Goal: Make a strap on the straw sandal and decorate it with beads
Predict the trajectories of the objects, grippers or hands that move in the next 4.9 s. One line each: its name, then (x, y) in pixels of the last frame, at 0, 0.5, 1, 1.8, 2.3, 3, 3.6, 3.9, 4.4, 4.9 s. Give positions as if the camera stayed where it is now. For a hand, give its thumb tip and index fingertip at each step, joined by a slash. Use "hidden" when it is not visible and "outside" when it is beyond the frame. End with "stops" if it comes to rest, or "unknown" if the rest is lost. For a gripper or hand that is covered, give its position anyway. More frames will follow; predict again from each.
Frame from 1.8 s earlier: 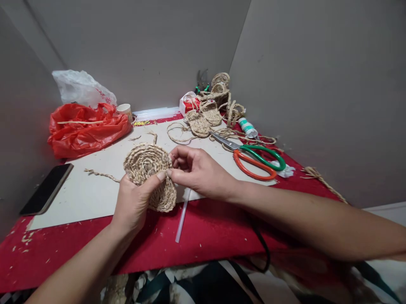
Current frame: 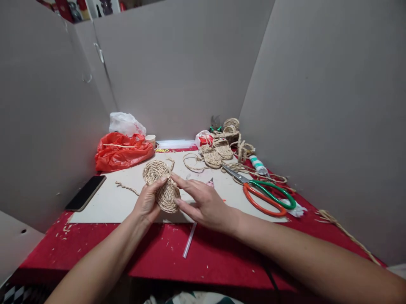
woven straw sandal: (162, 185) (170, 192) (180, 204) (182, 207) (183, 197) (168, 210) (168, 210) (168, 210) (173, 206) (174, 208)
left hand: (169, 178)/(168, 175) (175, 185)/(177, 184) (186, 203)/(193, 189) (184, 197)/(193, 194) (157, 170)/(172, 175) (126, 162)/(153, 167) (131, 159)/(154, 167) (138, 160)/(142, 166) (174, 193)/(169, 192) (168, 195)/(172, 197)
right hand: (179, 201)/(170, 174) (193, 181)/(185, 157) (190, 205)/(174, 170) (187, 205)/(182, 178) (193, 193)/(181, 164) (159, 172)/(155, 157) (164, 155)/(173, 166) (184, 161)/(197, 172) (190, 182)/(202, 190) (190, 183)/(192, 185)

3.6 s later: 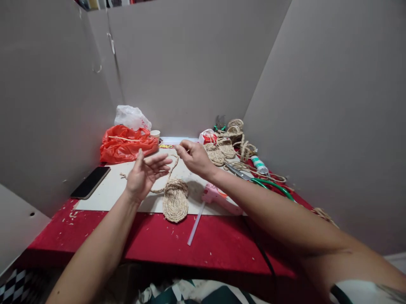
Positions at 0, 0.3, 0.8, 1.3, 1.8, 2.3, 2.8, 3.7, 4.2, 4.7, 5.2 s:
woven straw sandal: (176, 200) (176, 200) (181, 197) (180, 200) (180, 200) (176, 199) (177, 198) (181, 197) (186, 198) (187, 203) (185, 209)
left hand: (143, 149)/(165, 158) (149, 150)/(152, 157) (181, 185)/(176, 184) (174, 188)/(178, 189) (175, 191)/(181, 187) (174, 190)/(179, 190) (173, 188)/(178, 190) (188, 196)/(178, 195) (192, 205)/(182, 200) (191, 210)/(184, 205) (187, 212)/(181, 210)
right hand: (175, 147)/(183, 158) (194, 153)/(206, 165) (198, 175)/(210, 183) (198, 177)/(199, 179) (191, 189)/(183, 185) (187, 187)/(182, 184) (188, 188)/(182, 185) (187, 193)/(183, 185) (190, 199)/(187, 189) (190, 204)/(187, 194) (187, 204)/(188, 203)

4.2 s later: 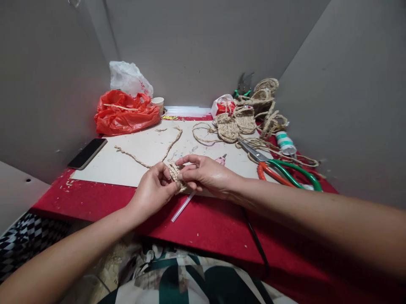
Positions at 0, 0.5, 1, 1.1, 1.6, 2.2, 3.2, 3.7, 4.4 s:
woven straw sandal: (174, 177) (175, 182) (172, 188) (166, 195) (155, 192) (159, 180) (173, 172) (175, 172) (173, 179)
left hand: (181, 184)/(169, 179) (179, 189)/(172, 184) (174, 191)/(167, 189) (165, 188)/(162, 186) (159, 173)/(164, 172) (157, 160)/(158, 165) (162, 155)/(154, 157) (168, 160)/(166, 159) (166, 170)/(175, 165)
right hand: (179, 178)/(178, 166) (179, 183)/(178, 172) (176, 182)/(178, 182) (175, 183)/(177, 183) (165, 174)/(167, 174) (202, 151)/(209, 154) (219, 164)/(217, 167) (223, 170)/(222, 171) (224, 174)/(219, 176)

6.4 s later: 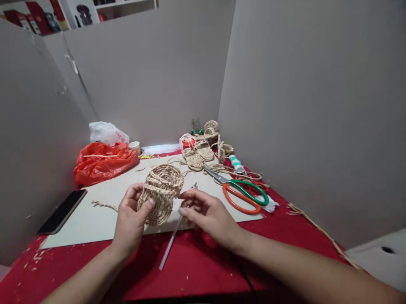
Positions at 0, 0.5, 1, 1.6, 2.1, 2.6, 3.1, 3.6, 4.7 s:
woven straw sandal: (161, 194) (166, 205) (170, 210) (170, 211) (169, 214) (168, 213) (164, 208) (167, 207) (167, 210)
left hand: (155, 198)/(147, 189) (176, 207)/(175, 190) (178, 210)/(177, 194) (179, 212)/(179, 199) (178, 215)/(175, 197) (177, 214)/(175, 196) (175, 213)/(174, 198) (177, 212)/(177, 196) (176, 213)/(176, 200)
right hand: (180, 213)/(180, 203) (183, 211)/(184, 211) (188, 205)/(184, 201) (189, 206)/(185, 207) (188, 211)/(184, 211) (187, 212)/(186, 211) (184, 201)/(183, 208) (184, 204)/(182, 209) (180, 213)/(185, 218)

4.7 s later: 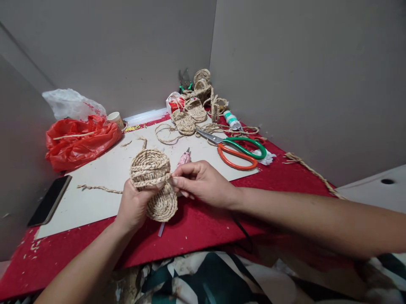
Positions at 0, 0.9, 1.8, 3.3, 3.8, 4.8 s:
woven straw sandal: (154, 184) (158, 186) (165, 197) (169, 204) (166, 205) (170, 204)
left hand: (164, 186)/(163, 171) (172, 188)/(172, 174) (178, 202)/(179, 193) (154, 190)/(165, 177) (150, 191)/(160, 178) (160, 193)/(169, 178)
right hand: (167, 186)/(175, 190) (176, 177)/(168, 169) (176, 190)/(182, 193) (172, 180)/(173, 186) (175, 187)/(170, 188) (173, 195)/(168, 186)

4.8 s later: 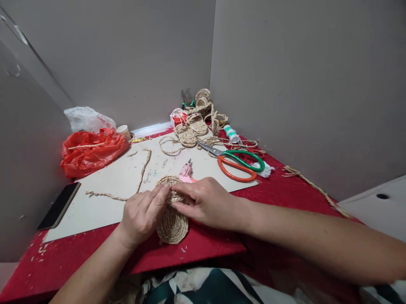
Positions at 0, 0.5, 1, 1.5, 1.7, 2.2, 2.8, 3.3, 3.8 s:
woven straw sandal: (171, 210) (170, 210) (152, 177) (134, 191) (131, 179) (127, 177) (130, 179) (135, 181) (125, 178)
left hand: (162, 200)/(171, 185) (160, 200)/(165, 181) (130, 182)/(135, 172) (122, 194)/(119, 185) (125, 187)/(132, 182) (124, 180)/(126, 180) (121, 177)/(122, 175) (128, 178)/(129, 177) (129, 181)/(123, 181)
right hand: (174, 203)/(170, 194) (174, 199)/(175, 197) (163, 174)/(164, 168) (145, 181)/(151, 183) (139, 175)/(144, 175) (130, 189)/(131, 182) (147, 184)/(144, 179) (143, 187)/(144, 187) (148, 182)/(149, 183)

